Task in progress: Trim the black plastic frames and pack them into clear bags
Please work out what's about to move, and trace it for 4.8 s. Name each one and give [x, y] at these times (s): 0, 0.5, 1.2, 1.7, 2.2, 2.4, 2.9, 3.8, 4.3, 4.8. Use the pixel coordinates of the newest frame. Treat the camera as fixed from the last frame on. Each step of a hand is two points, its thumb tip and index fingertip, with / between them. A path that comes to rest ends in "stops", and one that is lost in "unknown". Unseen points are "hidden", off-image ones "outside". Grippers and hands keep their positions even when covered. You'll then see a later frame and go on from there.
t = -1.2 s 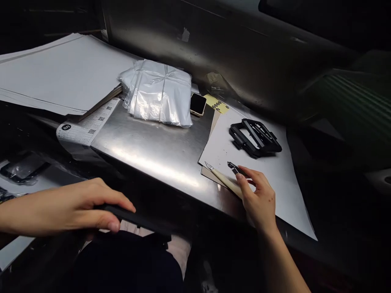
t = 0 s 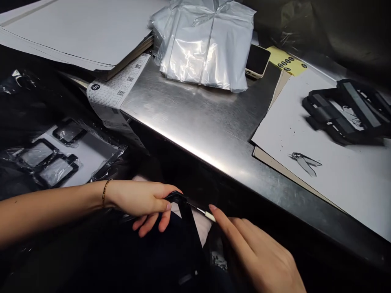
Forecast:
cream-handled craft knife: [211, 216] [197, 216] [197, 215] [196, 224] [197, 222] [198, 222] [198, 225] [214, 228] [201, 227] [198, 226]
left hand: [172, 204]/[184, 204] [174, 203]/[190, 204] [178, 203]/[189, 204] [178, 210]/[185, 212] [177, 209]/[183, 212] [177, 208]/[187, 207] [174, 207]/[187, 202] [176, 206]/[186, 199] [176, 211]/[188, 198] [177, 212]/[190, 202]
right hand: [229, 233]/[210, 205] [224, 241]/[203, 208] [223, 239]/[201, 207] [227, 255]/[198, 216] [224, 249]/[199, 215] [227, 253]/[197, 214] [217, 245]/[193, 212] [210, 233]/[196, 211] [224, 256]/[202, 220] [221, 253]/[199, 218]

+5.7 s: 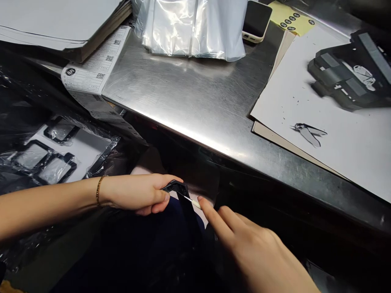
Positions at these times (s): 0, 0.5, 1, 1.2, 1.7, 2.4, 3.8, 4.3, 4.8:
black plastic frame: [187, 221] [186, 217] [186, 217] [186, 218] [181, 210] [165, 187] hidden hidden [147, 180]
cream-handled craft knife: [200, 207] [211, 209] [211, 210] [204, 209] [296, 142] [311, 147] stops
clear plastic bag: hidden hidden hidden hidden hidden hidden [184, 9] [189, 103] [158, 170]
left hand: [174, 195]/[186, 185] [175, 193]/[187, 182] [175, 193]/[186, 182] [175, 192]/[184, 179] [165, 184]/[178, 173] [163, 184]/[170, 181] unknown
right hand: [237, 235]/[199, 201] [223, 226]/[196, 193] [231, 232]/[195, 194] [240, 239]/[201, 202] [289, 141]/[288, 127] [166, 176]/[165, 177] [205, 26]/[205, 22] [132, 204]/[165, 188] [275, 173]/[242, 175]

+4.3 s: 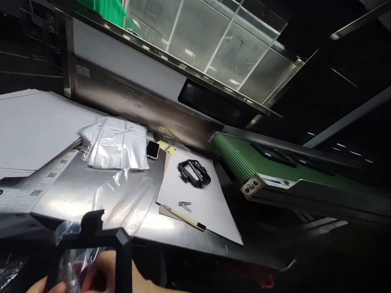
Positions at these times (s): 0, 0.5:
clear plastic bag: [113, 216] [86, 279]
right hand: outside [142, 252]/[141, 257]

